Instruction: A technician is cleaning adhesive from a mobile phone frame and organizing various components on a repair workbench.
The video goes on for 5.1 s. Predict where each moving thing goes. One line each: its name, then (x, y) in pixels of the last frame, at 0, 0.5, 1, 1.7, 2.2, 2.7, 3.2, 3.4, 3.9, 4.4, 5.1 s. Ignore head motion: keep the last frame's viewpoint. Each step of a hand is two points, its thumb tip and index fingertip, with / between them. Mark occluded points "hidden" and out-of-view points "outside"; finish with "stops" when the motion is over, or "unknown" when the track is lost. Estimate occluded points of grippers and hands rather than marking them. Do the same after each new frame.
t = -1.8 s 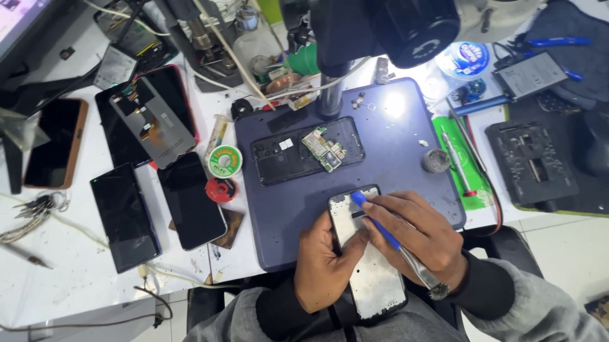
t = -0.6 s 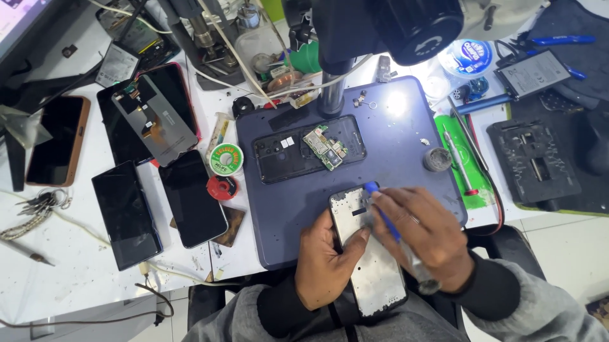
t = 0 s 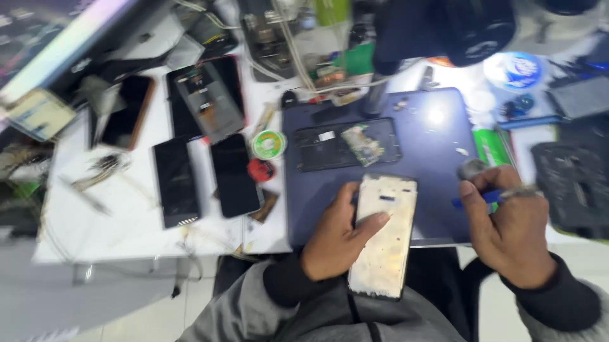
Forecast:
silver phone frame: (383, 237) (369, 209) stops
blue-handled brush: (495, 197) (442, 176) (437, 186) stops
grey display panel with flex cable: (209, 103) (209, 103) (209, 103) (209, 103) (209, 103) (209, 103) (209, 103) (209, 103) (209, 103) (216, 101) (170, 92)
black phone screen slab: (183, 106) (183, 106) (183, 106) (185, 102) (184, 99) (167, 102) (166, 96) (170, 100) (172, 114) (173, 129) (173, 129)
left hand: (384, 215)/(377, 191) (387, 201)/(380, 176) (345, 142)/(329, 141) (191, 106)/(152, 81) (182, 104)/(170, 116) (154, 110)/(142, 119) (189, 108)/(153, 116) (189, 115)/(155, 123) (190, 126)/(160, 140) (205, 99)/(186, 126) (173, 104)/(149, 107)
right hand: (467, 188)/(471, 198) (431, 192)/(448, 183) (437, 185)/(452, 178) (447, 184)/(456, 182) (445, 185)/(452, 183) (445, 186)/(451, 185) (462, 189)/(451, 188) (462, 191)/(455, 195) (459, 188)/(454, 190) (455, 187)/(452, 189) (450, 187)/(450, 189)

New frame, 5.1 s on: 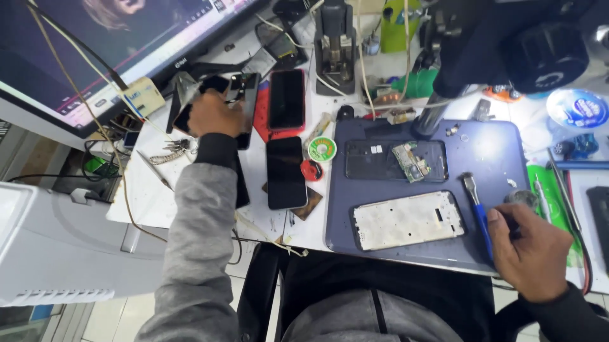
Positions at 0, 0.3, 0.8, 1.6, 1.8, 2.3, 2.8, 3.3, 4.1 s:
phone in pink case: (286, 99) (287, 97) (285, 95) (192, 156) (219, 202) (278, 203) (258, 193) (286, 158) (194, 167)
white charging cable: (265, 236) (265, 236) (265, 236) (265, 236) (265, 236) (265, 236) (275, 246) (291, 262) (231, 270)
left hand: (241, 105)/(222, 105) (290, 97)/(256, 93) (301, 113)/(257, 92) (123, 131)/(177, 138) (144, 180)/(214, 169) (318, 243)/(219, 180) (213, 191)/(255, 152) (214, 142)/(277, 127) (157, 142)/(190, 155)
right hand: (493, 213)/(493, 216) (496, 212)/(497, 217) (493, 214)/(494, 219) (366, 311)/(369, 297) (308, 293)/(313, 255) (309, 280)/(311, 246) (300, 270)/(300, 255) (315, 271)/(319, 265) (255, 233)/(249, 217)

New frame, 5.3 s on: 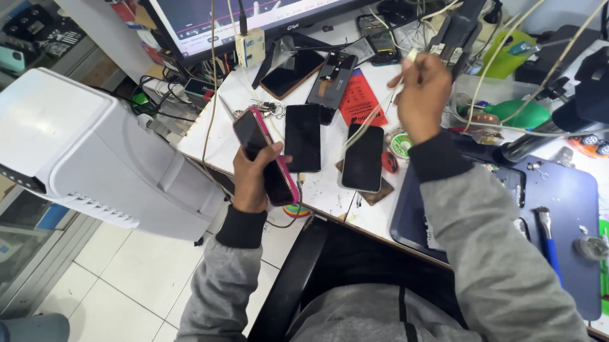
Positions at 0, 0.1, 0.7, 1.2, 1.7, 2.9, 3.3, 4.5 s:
phone in pink case: (266, 157) (275, 150) (269, 138) (272, 140) (268, 139) (302, 40) (313, 56) outside
black phone with dark blue edge: (303, 138) (303, 138) (310, 132) (349, 107) (366, 106) (374, 121) stops
white charging cable: (364, 128) (367, 116) (345, 189) (345, 189) (345, 189) (374, 202) (349, 222) hidden
left hand: (285, 143)/(271, 141) (294, 137)/(279, 136) (275, 116)/(269, 124) (278, 125)/(276, 121) (264, 119)/(271, 127) (284, 7)/(306, 33) (318, 45)/(328, 59) outside
right hand: (406, 62)/(401, 68) (417, 39)/(411, 42) (335, 132)/(332, 131) (369, 111)/(373, 110) (351, 121)/(360, 119) (384, 140)/(394, 145) (376, 154)/(388, 158) unknown

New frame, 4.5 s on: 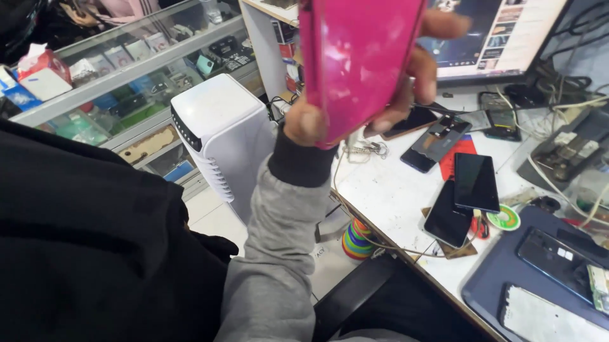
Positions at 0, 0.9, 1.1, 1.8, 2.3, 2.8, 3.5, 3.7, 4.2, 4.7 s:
phone in pink case: (362, 57) (287, 23) (281, 24) (279, 72) (276, 73) (277, 69) (277, 70) (277, 69) (292, 49) (281, 31)
white charging cable: (338, 171) (380, 162) (373, 164) (347, 161) (341, 166) (342, 166) (341, 167) (341, 167) (363, 168) (342, 171)
left hand: (315, 131)/(442, 29) (236, 105)/(354, 36) (221, 96)/(343, 31) (248, 97)/(299, 32) (241, 105)/(299, 35) (241, 102)/(301, 36) (238, 101)/(301, 37) (239, 100)/(302, 37) (281, 58)/(311, 26) (274, 31)/outside

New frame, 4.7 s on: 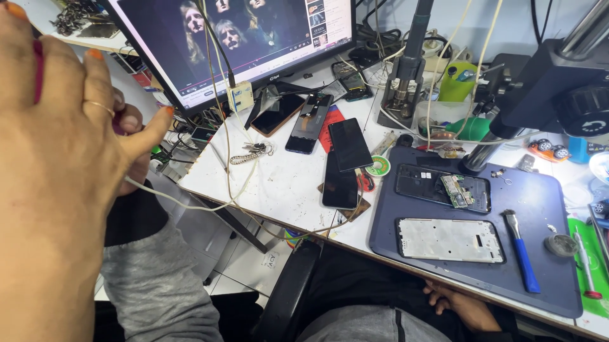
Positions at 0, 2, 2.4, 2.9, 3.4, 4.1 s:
phone in pink case: (40, 76) (44, 88) (94, 110) (105, 129) (47, 124) (249, 140)
white charging cable: (190, 207) (206, 214) (192, 243) (179, 232) (170, 224) (229, 222)
left hand: (22, 80)/(24, 28) (27, 203)/(92, 79) (57, 168)/(148, 113) (146, 260)/(163, 269) (162, 270)/(167, 262) (261, 164)/(228, 157)
right hand: (430, 285)/(424, 283) (507, 178)/(506, 178) (150, 202)/(170, 197) (105, 276)/(122, 281) (171, 315)/(145, 293) (409, 301)/(392, 277)

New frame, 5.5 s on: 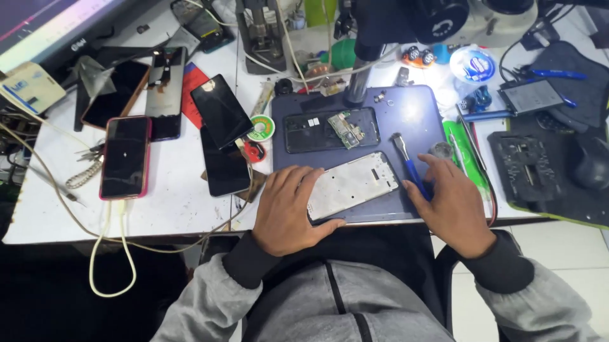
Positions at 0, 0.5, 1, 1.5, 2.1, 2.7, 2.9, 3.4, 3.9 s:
silver phone frame: (350, 185) (339, 188) (322, 189) (325, 190) (328, 188) (328, 186) (327, 187) (328, 189) (334, 186)
blue-handled brush: (409, 166) (401, 147) (331, 174) (322, 184) (320, 187) (300, 198) (316, 188) (326, 184) (312, 198)
left hand: (340, 223)/(324, 170) (339, 224)/(322, 190) (333, 220)/(319, 194) (332, 220)/(319, 197) (333, 220)/(321, 199) (329, 222)/(316, 210) (330, 220)/(317, 209) stops
right hand: (411, 183)/(420, 157) (403, 160)/(412, 145) (333, 171)/(341, 173) (324, 178)/(328, 177) (320, 184)/(323, 180) (303, 192)/(306, 190) (311, 189)/(314, 187) (317, 182)/(318, 181) (311, 196)/(310, 189)

